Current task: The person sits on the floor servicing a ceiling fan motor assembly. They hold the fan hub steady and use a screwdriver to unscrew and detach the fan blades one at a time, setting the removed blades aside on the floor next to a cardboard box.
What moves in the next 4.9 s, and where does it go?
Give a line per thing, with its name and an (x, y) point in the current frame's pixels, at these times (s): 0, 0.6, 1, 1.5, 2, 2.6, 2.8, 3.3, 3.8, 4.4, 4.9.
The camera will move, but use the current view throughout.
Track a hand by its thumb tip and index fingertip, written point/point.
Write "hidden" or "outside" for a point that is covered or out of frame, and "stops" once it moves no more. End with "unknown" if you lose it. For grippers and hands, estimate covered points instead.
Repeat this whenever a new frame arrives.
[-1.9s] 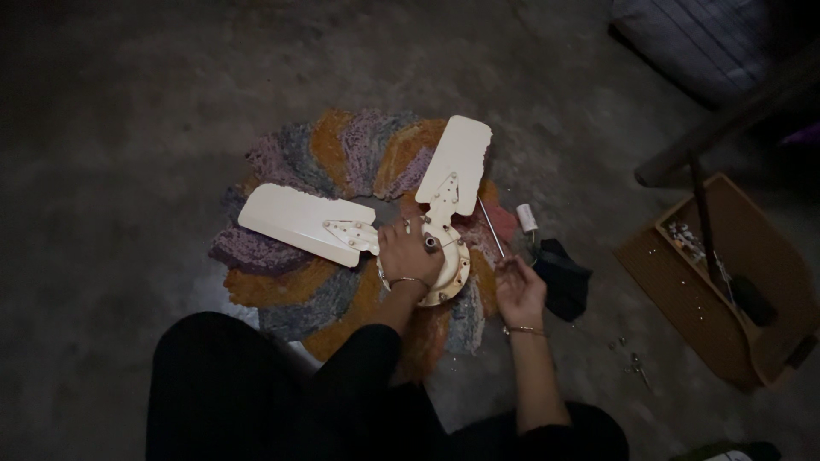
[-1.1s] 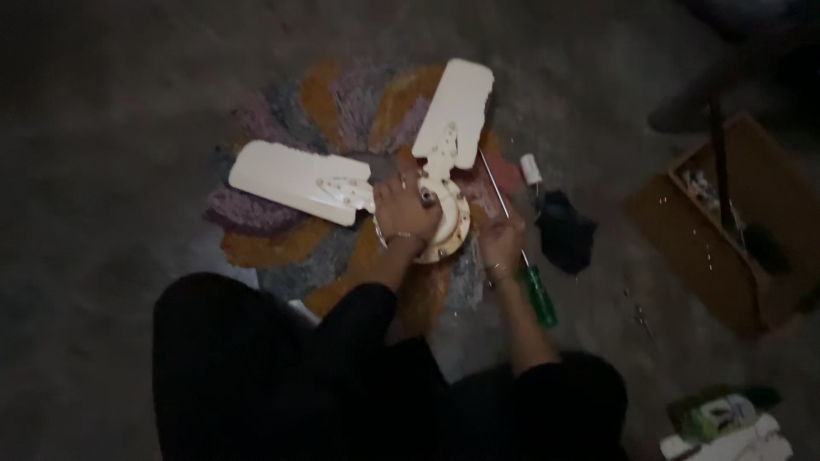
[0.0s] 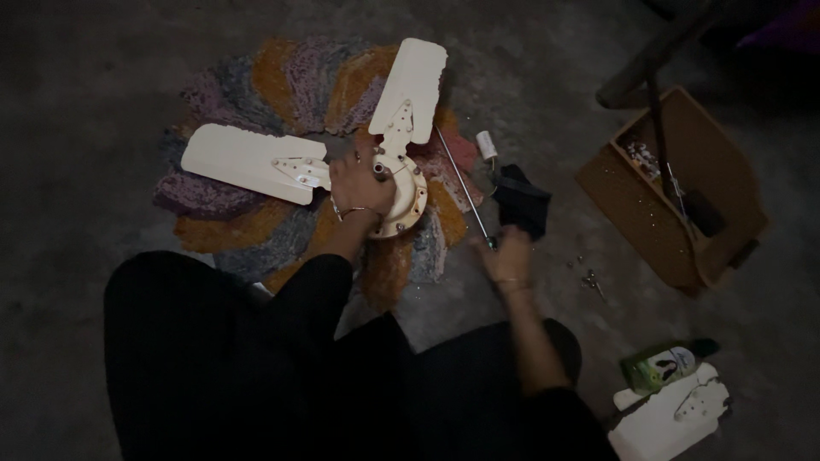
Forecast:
green-handled screwdriver: (479, 220) (483, 282) (712, 358) (469, 304) (388, 250) (379, 234) (382, 230) (403, 210) (417, 173) (417, 139) (425, 139)
cream ceiling fan motor assembly: (381, 190) (380, 196) (376, 210) (359, 272) stops
cream fan blade: (410, 92) (464, 141) (477, 169) (463, 244) (450, 244) stops
left hand: (384, 174)/(369, 145) (388, 186)/(396, 165) (383, 195)/(395, 180) (368, 258)/(385, 240) (371, 260)/(387, 242) (369, 262)/(388, 243) (371, 261)/(387, 244) (370, 263)/(388, 244) (371, 261)/(387, 246) (371, 265)/(386, 245) (373, 269)/(389, 248)
right hand: (476, 241)/(502, 233) (527, 270)/(532, 251) (782, 230)/(785, 234) (672, 178)/(656, 159) (593, 144)/(565, 171) (559, 127)/(537, 169) (557, 123)/(535, 162) (532, 97)/(521, 131) (515, 23)/(490, 74) outside/(456, 45) outside/(471, 53)

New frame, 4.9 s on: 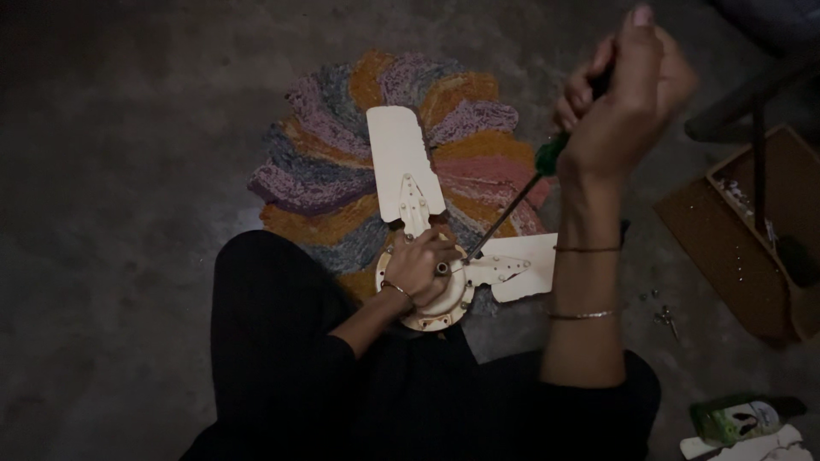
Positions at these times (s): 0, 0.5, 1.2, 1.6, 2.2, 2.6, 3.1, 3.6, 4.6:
green-handled screwdriver: (546, 164) (551, 167) (581, 155) (580, 163) (573, 162) (581, 170) (498, 135) (377, 96) (369, 87)
left hand: (439, 279)/(456, 260) (437, 277)/(452, 257) (438, 268)/(454, 256) (439, 270)/(455, 258) (441, 270)/(453, 255) (439, 269)/(453, 255) (437, 269)/(453, 260) (438, 271)/(454, 260) (443, 283)/(442, 271)
right hand: (655, 23)/(607, 87) (652, 31)/(611, 98) (717, 47)/(670, 55) (751, 74)/(699, 59) (669, 56)/(678, 50) (699, 74)/(678, 66) (571, 160)/(561, 139) (759, 68)/(772, 56) (396, 92)/(398, 101)

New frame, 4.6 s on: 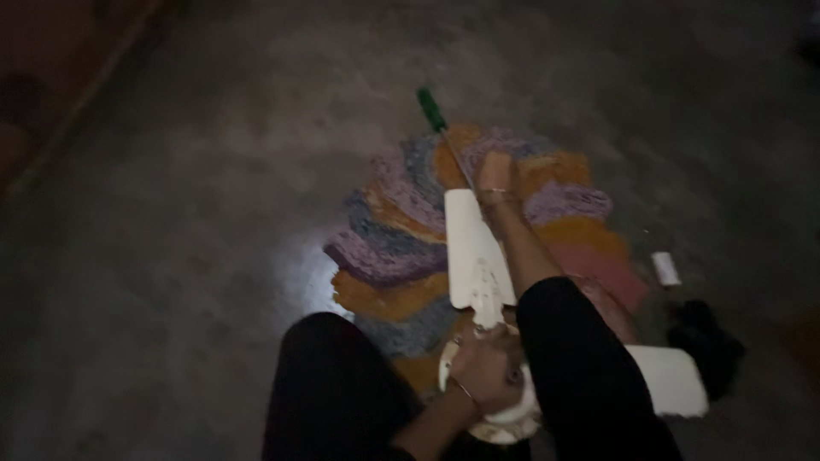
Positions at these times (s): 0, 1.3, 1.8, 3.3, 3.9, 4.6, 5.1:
green-handled screwdriver: (455, 156) (677, 180) (760, 261) (694, 260) (728, 268) (706, 275) (698, 283)
left hand: (513, 385)/(512, 367) (517, 371)/(533, 358) stops
right hand: (482, 164)/(481, 172) (611, 254)/(610, 240) (626, 321)/(631, 311) (594, 325)/(599, 319) (598, 325)/(607, 325) (596, 328)/(608, 331) (595, 335)/(608, 335)

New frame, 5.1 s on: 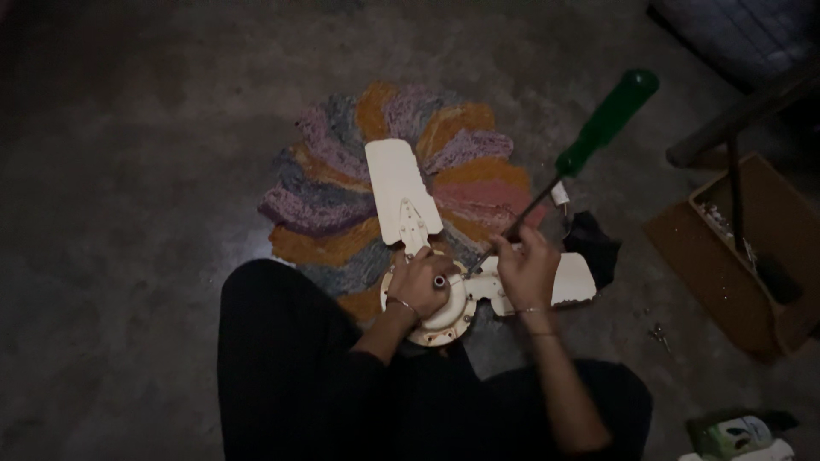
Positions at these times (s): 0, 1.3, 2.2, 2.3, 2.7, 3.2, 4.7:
green-handled screwdriver: (560, 177) (522, 199) (535, 194) (538, 196) (543, 192) (566, 195) (557, 194)
right hand: (496, 237)/(506, 236) (481, 247)/(491, 244) (487, 246)/(495, 243) (487, 246)/(498, 244) (488, 244)/(498, 243) (501, 243)/(500, 232) (504, 232)/(506, 224)

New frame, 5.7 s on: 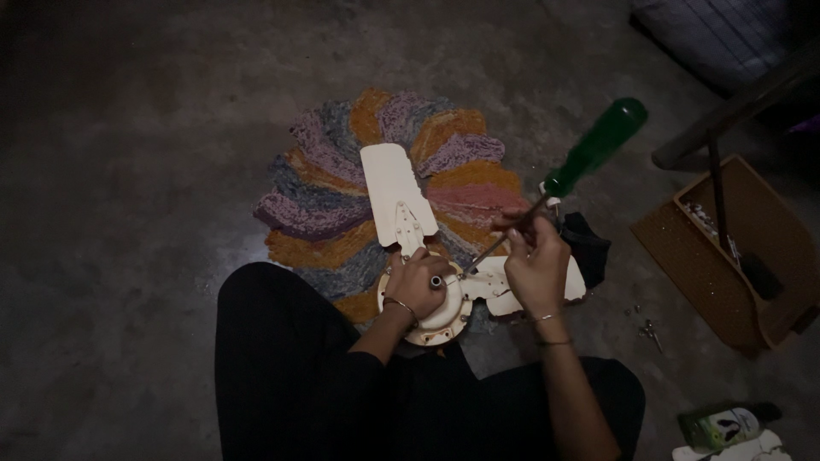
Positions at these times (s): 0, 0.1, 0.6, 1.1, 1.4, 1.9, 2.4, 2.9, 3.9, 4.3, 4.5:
green-handled screwdriver: (547, 195) (542, 191) (550, 198) (556, 200) (562, 202) (564, 206) (569, 207) (555, 215) (610, 224) (538, 223) (528, 227)
right hand: (508, 228)/(506, 214) (499, 226)/(504, 218) (514, 225)/(522, 217) (523, 217)/(526, 213) (534, 223)/(531, 203) (527, 221)/(534, 209) (540, 224)/(537, 211) (525, 222)/(537, 215) (614, 215)/(636, 214) (562, 214)/(558, 211) (553, 218)/(549, 216)

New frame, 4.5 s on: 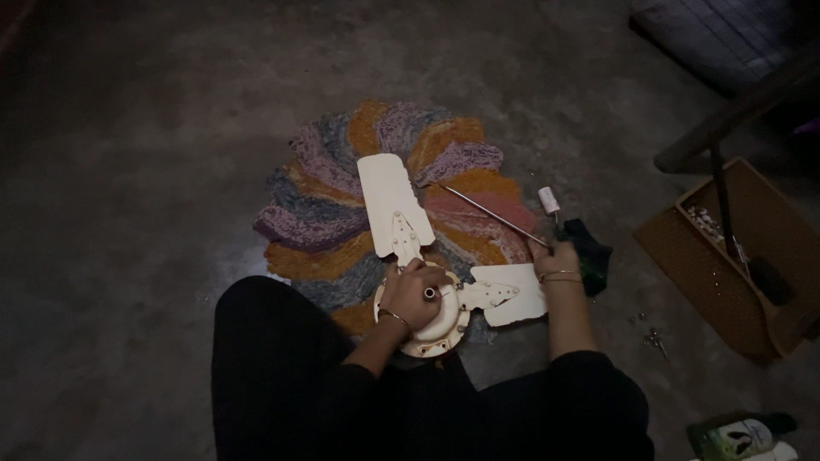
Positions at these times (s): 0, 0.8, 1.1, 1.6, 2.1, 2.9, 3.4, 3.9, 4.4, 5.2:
green-handled screwdriver: (528, 234) (520, 235) (520, 235) (520, 235) (520, 235) (520, 235) (520, 235) (520, 235) (520, 235) (518, 260)
cream fan blade: (518, 292) (518, 292) (518, 292) (518, 292) (518, 292) (525, 293) (576, 323) outside outside outside
small metal screw: (460, 287) (460, 286) (467, 275) (550, 307) (579, 315) (629, 329) hidden hidden hidden hidden
right hand: (553, 225)/(549, 222) (460, 289)/(462, 281) (471, 278)/(472, 273) (559, 302)/(553, 297) (632, 319)/(639, 320) (510, 300)/(506, 294) (592, 340)/(579, 332) outside outside (531, 291)/(539, 286)

